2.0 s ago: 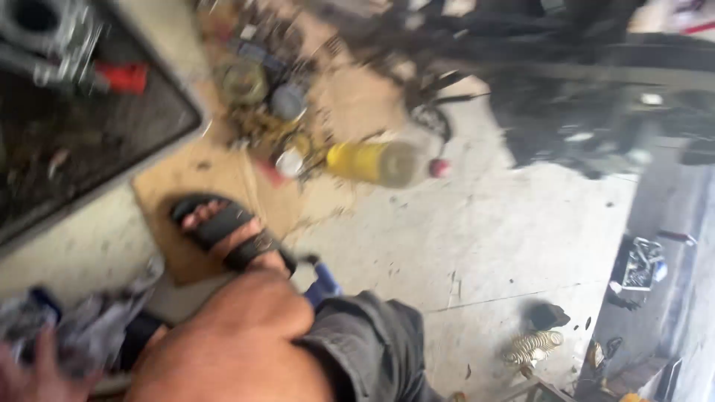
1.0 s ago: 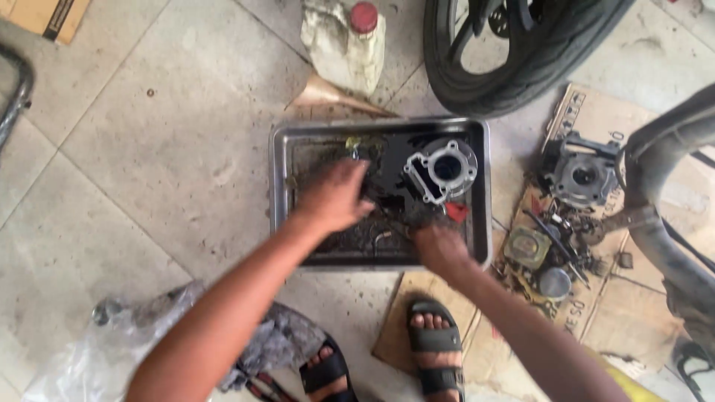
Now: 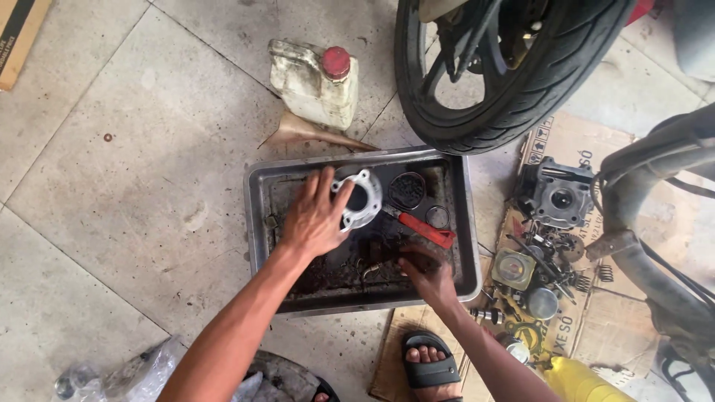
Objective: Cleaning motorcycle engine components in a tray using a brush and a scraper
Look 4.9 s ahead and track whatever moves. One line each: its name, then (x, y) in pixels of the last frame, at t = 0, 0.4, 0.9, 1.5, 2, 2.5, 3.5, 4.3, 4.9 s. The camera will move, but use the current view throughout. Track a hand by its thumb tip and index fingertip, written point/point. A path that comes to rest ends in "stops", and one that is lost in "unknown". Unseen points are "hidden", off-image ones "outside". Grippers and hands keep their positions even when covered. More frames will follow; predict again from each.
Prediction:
finned metal engine cylinder block: (352, 201) (326, 229) (334, 226) (334, 220) (333, 220) (332, 231) (335, 224) stops
dark-handled paintbrush: (393, 256) (407, 237) (401, 245) (376, 258) (412, 232) (361, 233) (402, 235) (402, 243) (357, 256)
left hand: (342, 223)/(348, 179) (309, 263)/(325, 220) (318, 254)/(338, 199) (324, 254)/(337, 192) (324, 256)/(328, 192) (326, 263)/(315, 192) (323, 259)/(317, 197) (327, 258)/(310, 196) (329, 254)/(323, 196)
right hand: (400, 264)/(406, 251) (404, 249)/(408, 239) (398, 251)/(399, 242) (375, 269)/(377, 262) (403, 239)/(406, 231) (365, 236)/(367, 227) (394, 243)/(396, 234) (399, 252)/(401, 243) (350, 263)/(353, 257)

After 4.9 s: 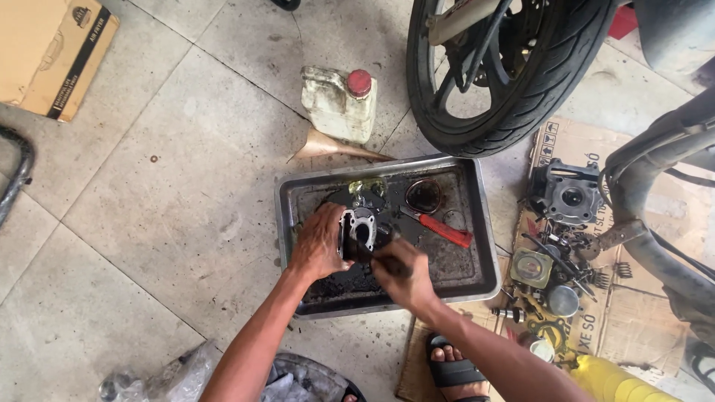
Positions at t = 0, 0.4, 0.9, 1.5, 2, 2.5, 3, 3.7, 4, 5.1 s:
dark-handled paintbrush: (378, 258) (395, 236) (397, 228) (397, 231) (392, 234) (398, 241) (387, 252) (430, 240) (420, 245) (418, 247)
left hand: (349, 260)/(343, 205) (356, 257)/(351, 206) (352, 260)/(347, 207) (354, 257)/(345, 204) (356, 254)/(346, 203) (361, 257)/(355, 204) (358, 256)/(362, 208) (357, 260)/(359, 206) (355, 259)/(354, 203) (349, 259)/(358, 198)
right hand: (371, 264)/(374, 258) (387, 238)/(390, 231) (403, 231)/(408, 227) (395, 235)/(404, 229) (381, 240)/(386, 232) (389, 239)/(395, 236) (380, 249)/(383, 244) (416, 242)/(417, 236) (415, 253)/(417, 244) (417, 256)/(420, 247)

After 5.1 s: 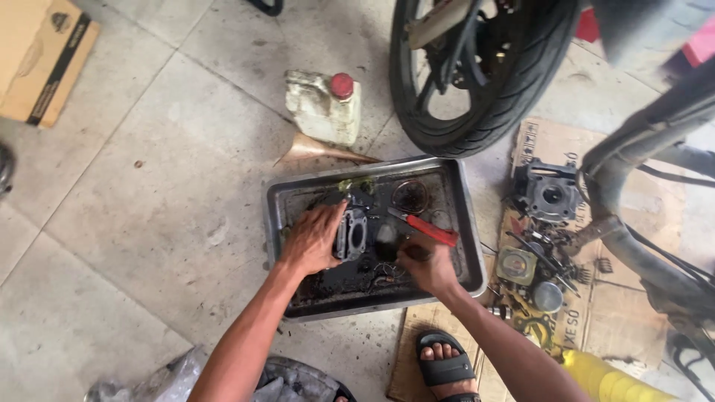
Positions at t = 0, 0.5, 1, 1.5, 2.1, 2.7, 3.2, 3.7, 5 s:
finned metal engine cylinder block: (350, 232) (332, 240) (366, 234) (368, 240) (371, 234) (349, 231) (353, 229) (373, 234) (373, 233)
dark-handled paintbrush: (402, 248) (397, 251) (396, 260) (399, 265) (388, 265) (415, 263) stops
red-handled scraper knife: (426, 228) (426, 228) (426, 228) (426, 228) (426, 228) (426, 228) (410, 227) (407, 235) (399, 236)
left hand: (335, 262)/(342, 201) (338, 262)/(334, 212) (366, 259)/(364, 208) (364, 263)/(371, 214) (365, 264)/(376, 213) (344, 257)/(348, 203) (350, 255)/(350, 198) (362, 257)/(378, 207) (362, 256)/(377, 204)
right hand: (402, 256)/(404, 248) (387, 261)/(388, 253) (382, 266)/(378, 258) (391, 265)/(387, 260) (382, 281)/(381, 274) (445, 251)/(446, 247) (426, 247)/(415, 224) (424, 245)/(410, 239) (418, 251)/(404, 241)

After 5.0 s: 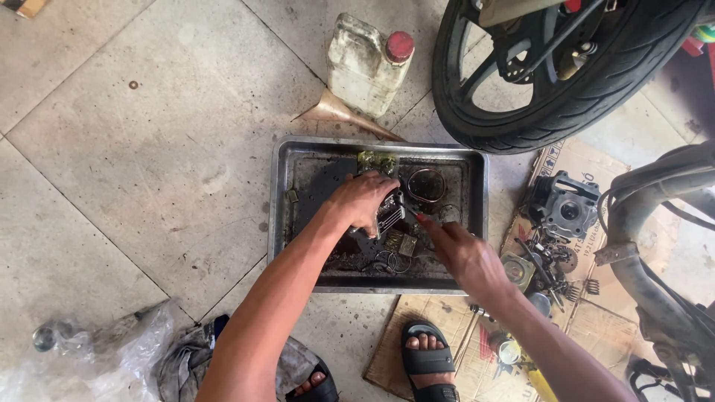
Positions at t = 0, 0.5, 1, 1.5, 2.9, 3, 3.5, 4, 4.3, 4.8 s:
finned metal engine cylinder block: (387, 211) (385, 213) (388, 214) (382, 216) (388, 223) (385, 224) (385, 224) (386, 223) (377, 221) (373, 221)
red-handled scraper knife: (421, 219) (418, 228) (423, 224) (426, 241) (447, 242) (443, 246) (452, 237) (441, 238) (457, 256) (412, 266)
left hand: (371, 233)/(396, 182) (372, 236)/(396, 185) (373, 236)/(396, 183) (381, 236)/(399, 193) (376, 260)/(403, 201) (375, 260)/(402, 199) (377, 260)/(403, 201) (375, 260)/(406, 204) (363, 257)/(385, 199) (354, 261)/(381, 222)
right hand: (438, 238)/(424, 226) (427, 250)/(420, 231) (434, 251)/(422, 230) (426, 262)/(419, 243) (435, 266)/(429, 246) (434, 267)/(426, 247) (439, 261)/(432, 241) (435, 261)/(426, 242) (443, 276)/(434, 251) (414, 286)/(399, 274)

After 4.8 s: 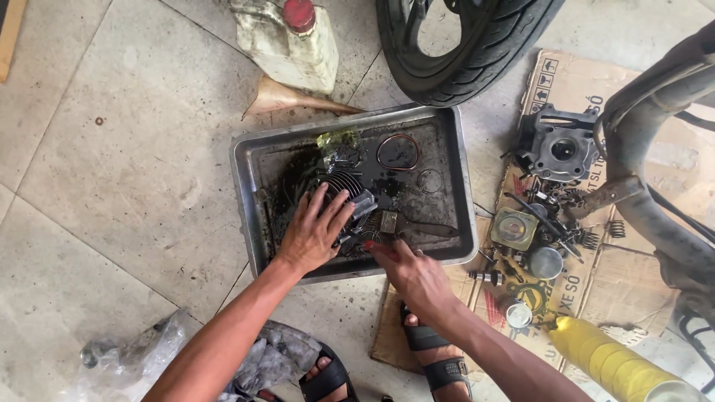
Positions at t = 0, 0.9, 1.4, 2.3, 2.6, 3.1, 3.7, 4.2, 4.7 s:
red-handled scraper knife: (371, 246) (376, 225) (377, 223) (375, 222) (371, 210) (363, 205) (367, 206) stops
left hand: (336, 244)/(350, 202) (332, 237)/(345, 176) (336, 236)/(348, 178) (331, 236)/(343, 174) (325, 240)/(332, 168) (326, 243)/(335, 168) (327, 241)/(337, 168) stops
right hand: (389, 263)/(373, 253) (385, 246)/(381, 226) (388, 245)/(379, 226) (388, 243)/(376, 221) (391, 226)/(376, 217) (382, 218)/(366, 212) (396, 225)/(369, 210) (395, 219)/(372, 209) (391, 222)/(372, 215)

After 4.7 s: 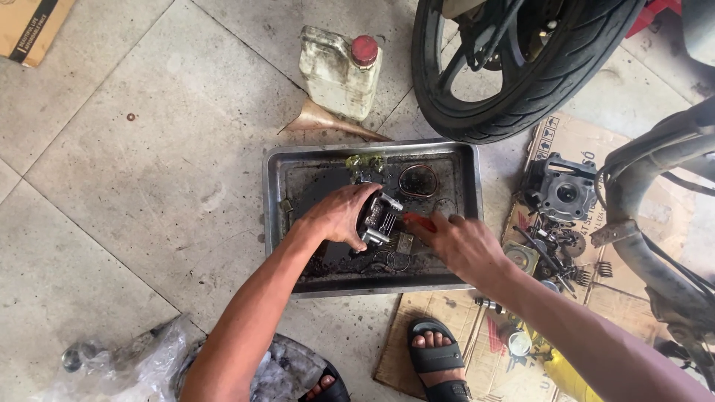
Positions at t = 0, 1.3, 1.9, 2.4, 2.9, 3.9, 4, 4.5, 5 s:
red-handled scraper knife: (414, 221) (410, 222) (409, 226) (404, 223) (404, 224) (405, 220) (405, 218) (404, 223) (398, 217)
left hand: (362, 251)/(380, 186) (364, 250)/(379, 184) (369, 248)/(381, 185) (374, 244)/(377, 182) (381, 246)/(379, 184) (388, 241)/(381, 185) stops
right hand: (434, 233)/(415, 225) (424, 240)/(410, 223) (420, 252)/(406, 231) (416, 250)/(401, 230) (416, 249)/(397, 228) (418, 242)/(410, 226) (418, 242)/(410, 223) (414, 246)/(407, 225) (407, 237)/(404, 222)

